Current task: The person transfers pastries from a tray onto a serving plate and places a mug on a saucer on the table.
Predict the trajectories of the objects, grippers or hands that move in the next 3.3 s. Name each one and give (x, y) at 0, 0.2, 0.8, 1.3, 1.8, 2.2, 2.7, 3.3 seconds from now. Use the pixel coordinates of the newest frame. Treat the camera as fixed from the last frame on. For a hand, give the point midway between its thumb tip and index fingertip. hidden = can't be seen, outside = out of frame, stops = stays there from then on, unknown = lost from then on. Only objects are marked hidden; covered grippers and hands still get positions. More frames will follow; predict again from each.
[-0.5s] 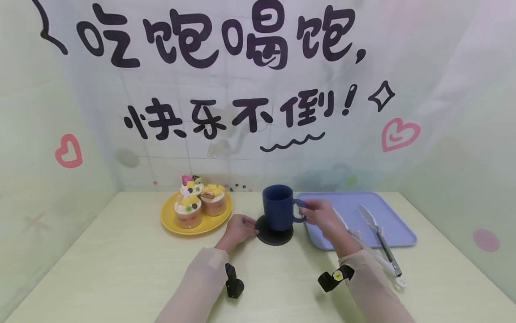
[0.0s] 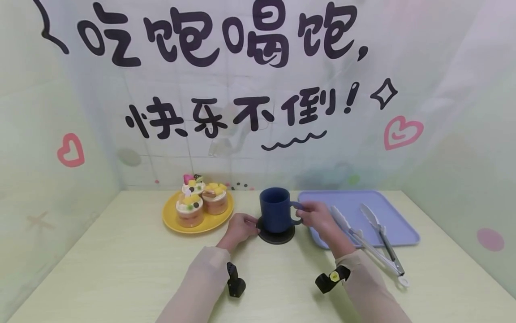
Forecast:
left hand: (251, 228) (251, 227) (252, 227) (252, 227) (251, 227) (252, 227) (251, 225) (241, 219)
right hand: (289, 209) (288, 211) (289, 214) (290, 216) (292, 219) (293, 218) (303, 215) (319, 210)

